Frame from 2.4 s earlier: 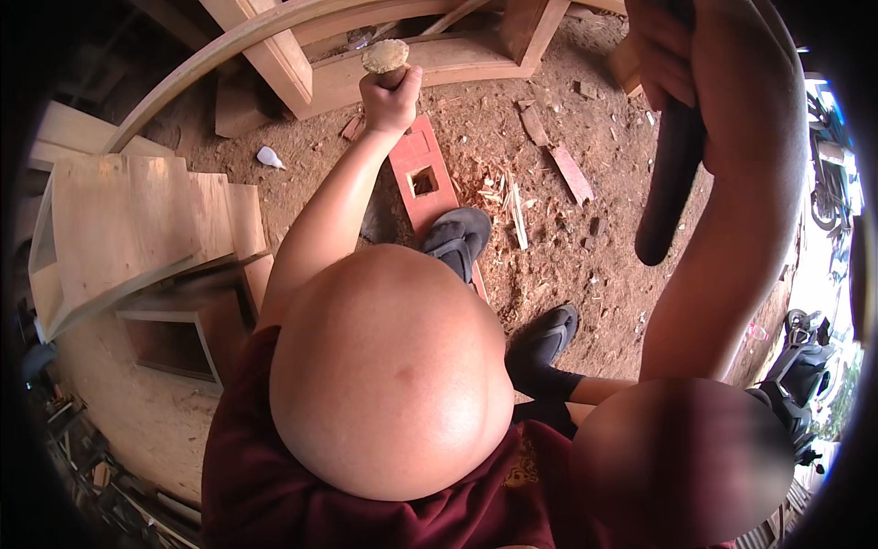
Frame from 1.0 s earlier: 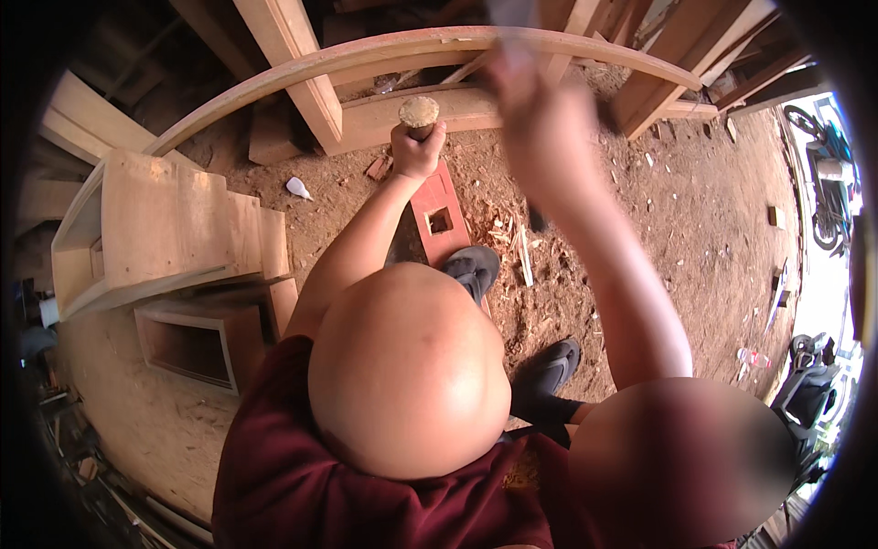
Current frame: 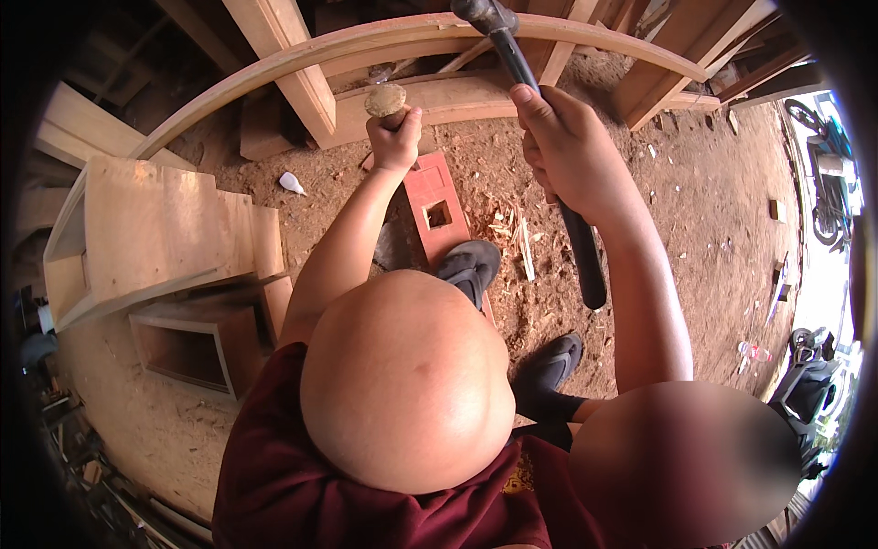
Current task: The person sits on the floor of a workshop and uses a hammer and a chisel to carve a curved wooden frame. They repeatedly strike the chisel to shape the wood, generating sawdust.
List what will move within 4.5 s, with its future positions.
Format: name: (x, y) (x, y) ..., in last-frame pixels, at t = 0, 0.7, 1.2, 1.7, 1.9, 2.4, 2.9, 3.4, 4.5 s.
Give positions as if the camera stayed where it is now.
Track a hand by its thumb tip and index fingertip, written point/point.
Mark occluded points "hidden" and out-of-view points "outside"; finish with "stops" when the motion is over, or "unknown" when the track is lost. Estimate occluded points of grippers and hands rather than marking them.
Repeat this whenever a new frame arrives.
black-handled hammer: (539, 121) (590, 80) (584, 75) (522, 186) (546, 206) (553, 160) (583, 95) (528, 165) (515, 162)
wooden-handled chisel: (394, 125) (400, 124) (401, 123) (394, 127) (403, 124) (403, 126) (406, 122) (399, 123) (419, 130)
left hand: (415, 111)/(415, 122) (421, 114)/(419, 129) (422, 113)/(419, 128) (417, 114)/(416, 129) (425, 109)/(423, 122) (424, 113)/(423, 127) (426, 113)/(425, 126) (425, 110)/(423, 124) (444, 115)/(441, 125)
right hand: (516, 93)/(524, 136) outside/(559, 58) outside/(547, 33) (492, 162)/(509, 186) (529, 183)/(535, 212) (531, 140)/(535, 173) (547, 22)/(544, 84) (497, 133)/(511, 162) (485, 140)/(504, 156)

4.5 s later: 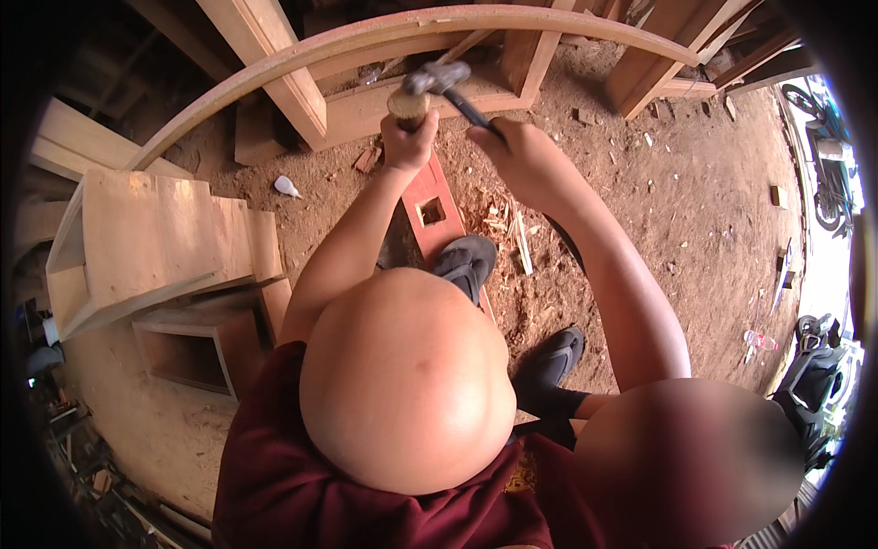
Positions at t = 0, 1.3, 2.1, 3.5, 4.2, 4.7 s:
black-handled hammer: (505, 154) (538, 173) (578, 113) (558, 235) (644, 289) (635, 276)
wooden-handled chisel: (410, 126) (404, 119) (418, 116) (384, 104) (400, 119) (414, 112)
left hand: (434, 111)/(432, 121) (426, 105)/(425, 123) (439, 105)/(438, 117) (395, 76)/(391, 88) (417, 103)/(417, 108) (427, 102)/(427, 96)
right hand: (474, 133)/(494, 149) (510, 145)/(526, 171) (549, 73)/(557, 114) (540, 208)/(543, 230) (643, 259)/(633, 283) (635, 252)/(621, 278)

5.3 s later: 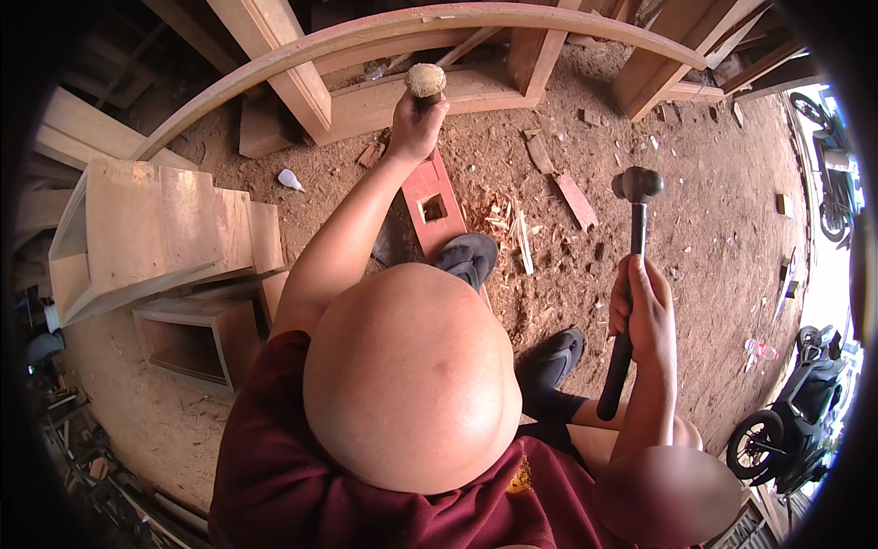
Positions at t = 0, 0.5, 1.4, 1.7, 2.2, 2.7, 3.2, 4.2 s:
black-handled hammer: (635, 279) (642, 236) (676, 339) (733, 360) (727, 241) (728, 319) (721, 298) (683, 271)
wooden-handled chisel: (427, 107) (435, 114) (387, 112) (199, 139) hidden (409, 28) (415, 123) (413, 114)
left hand: (445, 104)/(440, 98) (457, 114)/(450, 111) (400, 89)/(393, 98) (192, 80)/(191, 86) unknown
right hand: (639, 255)/(622, 281) (650, 208)/(628, 246) (673, 312)/(662, 330) (758, 309)/(743, 323) (756, 211)/(747, 220) (755, 261)/(750, 271) (730, 239)/(732, 253) (687, 219)/(669, 228)

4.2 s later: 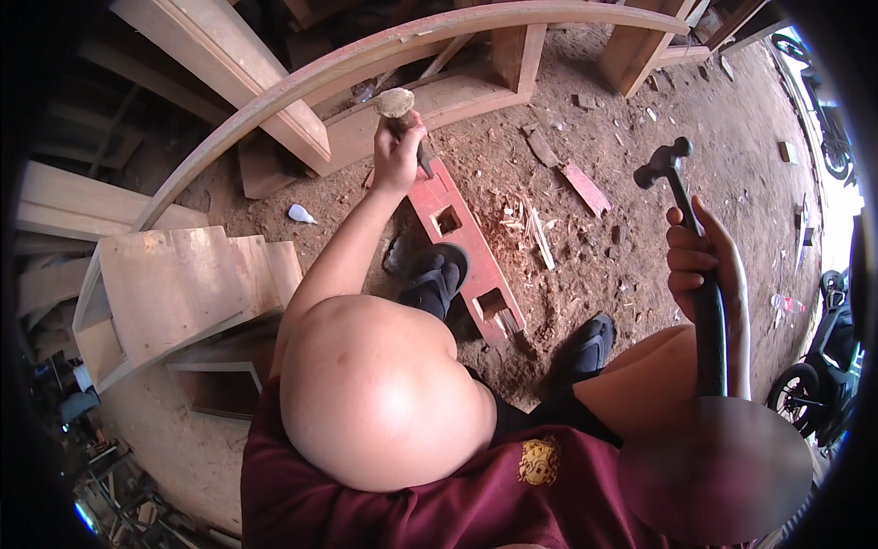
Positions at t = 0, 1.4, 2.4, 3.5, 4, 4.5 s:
black-handled hammer: (698, 254) (701, 256) (682, 250) (512, 171) (566, 147) (557, 142)
wooden-handled chisel: (410, 133) (410, 137) (407, 140) (428, 144) (399, 139) (405, 140)
left hand: (420, 121)/(414, 116) (431, 118)/(425, 129) (428, 120)/(425, 132) (453, 129)/(447, 138) (420, 121)/(419, 133) (425, 123)/(423, 133)
right hand: (697, 201)/(680, 212) (702, 221)/(687, 231) (680, 216)/(664, 232) (488, 158)/(510, 176) (557, 109)/(549, 146) (545, 111)/(540, 148)

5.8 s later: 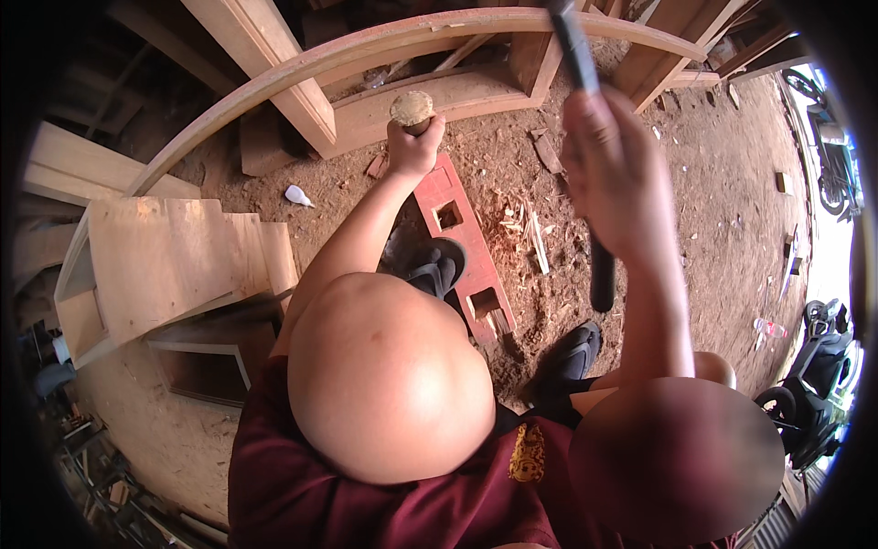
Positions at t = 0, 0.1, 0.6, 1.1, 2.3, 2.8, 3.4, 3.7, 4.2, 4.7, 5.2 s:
black-handled hammer: (590, 124) (662, 104) (523, 193) (689, 111) (556, 183) (548, 183) (544, 175) (612, 108) (587, 118) stops
wooden-handled chisel: (416, 130) (415, 130) (411, 137) (405, 127) (392, 134) (407, 137) stops
left hand: (438, 117)/(435, 126) (438, 117)/(435, 125) (436, 124)/(433, 131) (429, 115)/(427, 131) (409, 123)/(407, 132) (430, 123)/(427, 130) (426, 123)/(423, 132) stops
right hand: (572, 93)/(564, 130) (684, 35)/(626, 73) (502, 174)/(514, 197) (710, 30)/(665, 56) (547, 147)/(544, 179) (537, 150)/(538, 184) (535, 142)/(533, 182) outside/(581, 39) (587, 43)/(550, 91) (580, 39)/(556, 106) outside/(560, 51)

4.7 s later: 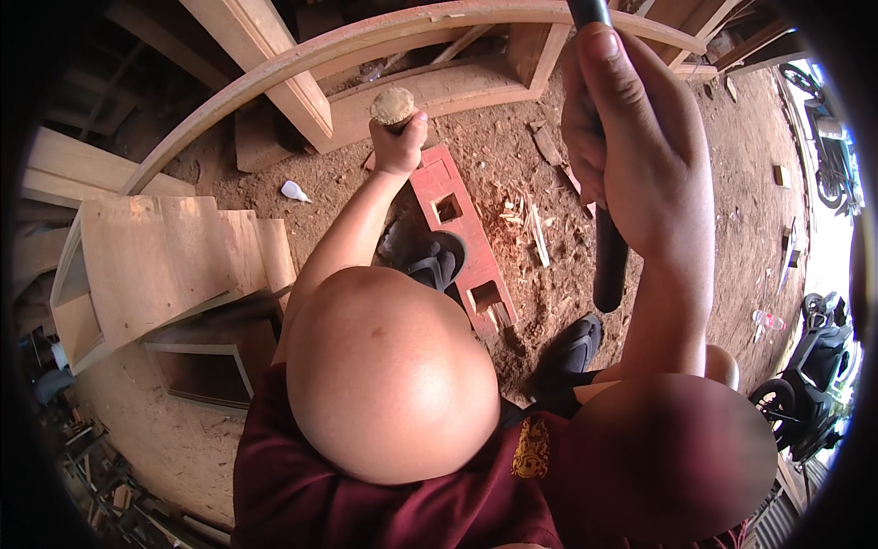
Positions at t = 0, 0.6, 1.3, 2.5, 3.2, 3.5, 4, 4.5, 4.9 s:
black-handled hammer: (604, 103) (612, 106) (492, 117) (586, 108) (679, 97) (677, 95) (652, 97) (612, 98) (515, 105)
wooden-handled chisel: (398, 128) (402, 127) (415, 133) (395, 124) (396, 132) (396, 132) (391, 133) (402, 130) (406, 135)
left hand: (420, 113)/(419, 122) (422, 115)/(422, 123) (443, 118)/(440, 118) (419, 108)/(416, 120) (416, 116)/(415, 126) (418, 116)/(417, 125) (414, 117)/(411, 123) (420, 116)/(418, 122) (433, 121)/(430, 124)
right hand: (600, 24)/(572, 93) outside/(582, 35) (473, 104)/(496, 121) (568, 74)/(566, 124) unknown

